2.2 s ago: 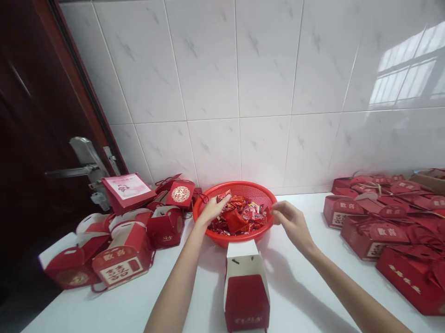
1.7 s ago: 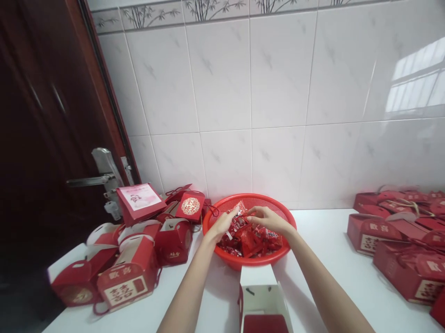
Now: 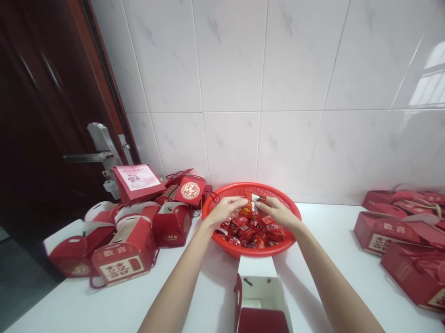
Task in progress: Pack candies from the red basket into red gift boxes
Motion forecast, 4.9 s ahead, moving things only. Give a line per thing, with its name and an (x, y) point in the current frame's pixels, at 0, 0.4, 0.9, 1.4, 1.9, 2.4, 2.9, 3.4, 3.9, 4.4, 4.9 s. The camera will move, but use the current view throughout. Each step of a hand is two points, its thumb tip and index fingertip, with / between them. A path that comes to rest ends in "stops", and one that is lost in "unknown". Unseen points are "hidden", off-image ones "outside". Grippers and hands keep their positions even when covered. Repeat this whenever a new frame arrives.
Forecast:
left hand: (249, 200)/(251, 203) (256, 211)/(257, 209) (239, 238)/(249, 226) (241, 249)/(248, 239) (251, 218)/(253, 214) (247, 207)/(253, 202) (244, 206)/(247, 193) (245, 206)/(251, 195) (253, 213)/(253, 202) (237, 214)/(243, 208) (235, 231)/(242, 218)
right hand: (253, 201)/(251, 206) (252, 203)/(254, 207) (265, 204)/(264, 202) (260, 206)/(258, 190) (254, 205)/(250, 204) (251, 215)/(249, 201) (258, 203)/(259, 201) (253, 214)/(250, 197) (248, 211)/(251, 207) (258, 202)/(265, 202) (265, 191)/(267, 196)

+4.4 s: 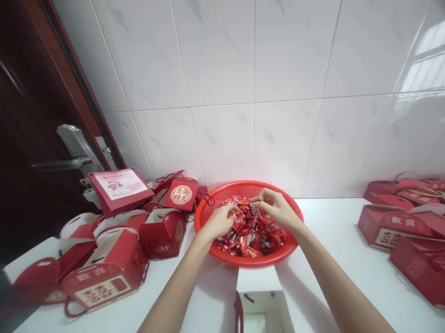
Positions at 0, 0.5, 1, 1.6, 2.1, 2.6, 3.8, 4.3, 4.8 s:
handful of red wrapped candies: hidden hidden hidden (262, 199) (272, 197) (273, 196) (271, 191) stops
left hand: (233, 218)/(241, 210) (232, 236)/(240, 221) unknown
right hand: (255, 204)/(263, 204) (262, 191)/(265, 196) (260, 197)/(261, 198) (263, 196)/(266, 199) (262, 201)/(265, 196) (262, 197)/(266, 193) (267, 194)/(270, 189) stops

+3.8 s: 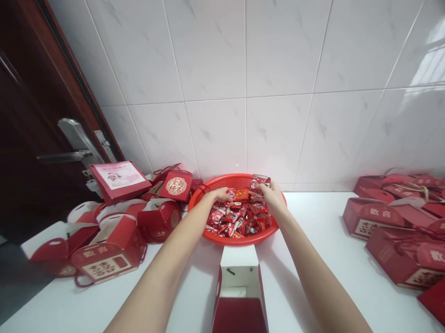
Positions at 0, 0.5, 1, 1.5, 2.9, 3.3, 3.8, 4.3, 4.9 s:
right hand: (256, 187)/(258, 182) (256, 185)/(259, 182) (256, 184)/(258, 182) (257, 184)/(259, 183) (258, 183)/(261, 182) (250, 191)/(251, 188) (256, 186)/(260, 187) stops

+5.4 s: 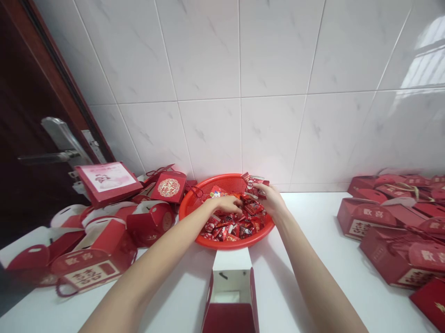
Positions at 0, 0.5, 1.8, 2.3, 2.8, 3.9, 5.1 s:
dark red gift box with cord handle: (231, 296) (231, 296) (231, 296) (231, 296) (231, 296) (231, 296) (249, 303)
handful of red wrapped candies: (255, 186) (255, 185) (255, 185) (255, 185) (255, 186) (238, 201) (227, 310)
left hand: (241, 217)/(242, 215) (236, 220)/(236, 217) (229, 224)/(233, 220) (230, 203)/(232, 207) (232, 193)/(233, 197) (218, 222)/(210, 207) outside
right hand: (251, 184)/(254, 184) (252, 183)/(255, 183) (252, 184)/(255, 182) (252, 184)/(253, 182) (252, 184)/(253, 182) (239, 211)/(228, 200) (230, 330)/(230, 297)

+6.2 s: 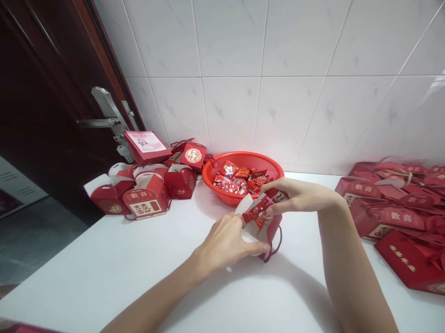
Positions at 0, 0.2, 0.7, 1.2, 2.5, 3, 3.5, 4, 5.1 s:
handful of red wrapped candies: (261, 209) (263, 209) (261, 213) (258, 210) (250, 218) (250, 227) (249, 225) (249, 224) hidden
left hand: (269, 246)/(255, 239) (266, 248)/(255, 240) (257, 256)/(244, 231) (240, 234)/(242, 218) (247, 236)/(242, 212) (247, 236)/(242, 213) (247, 236)/(242, 211) (247, 235)/(243, 211) (247, 231)/(242, 208)
right hand: (265, 213)/(264, 209) (267, 216)/(265, 213) (263, 221)/(254, 218) (259, 219)/(244, 212) (254, 217)/(247, 218) (253, 230)/(248, 243) (250, 217)/(248, 225) (251, 230)/(254, 240) (251, 224)/(246, 223)

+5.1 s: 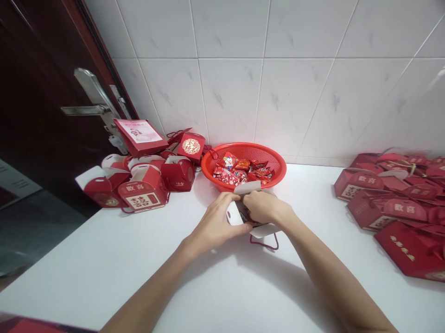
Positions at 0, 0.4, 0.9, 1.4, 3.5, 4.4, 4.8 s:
dark red gift box with cord handle: (254, 215) (254, 214) (255, 213) (256, 214) (261, 226) (250, 225) (255, 226)
left hand: (249, 224)/(243, 200) (250, 224)/(243, 200) (250, 224)/(242, 201) (250, 226)/(244, 200) (254, 239)/(252, 208) (239, 215)/(240, 202) (241, 221)/(240, 213)
right hand: (252, 216)/(247, 215) (251, 216)/(248, 219) (255, 213)/(248, 218) (260, 202)/(254, 209) unknown

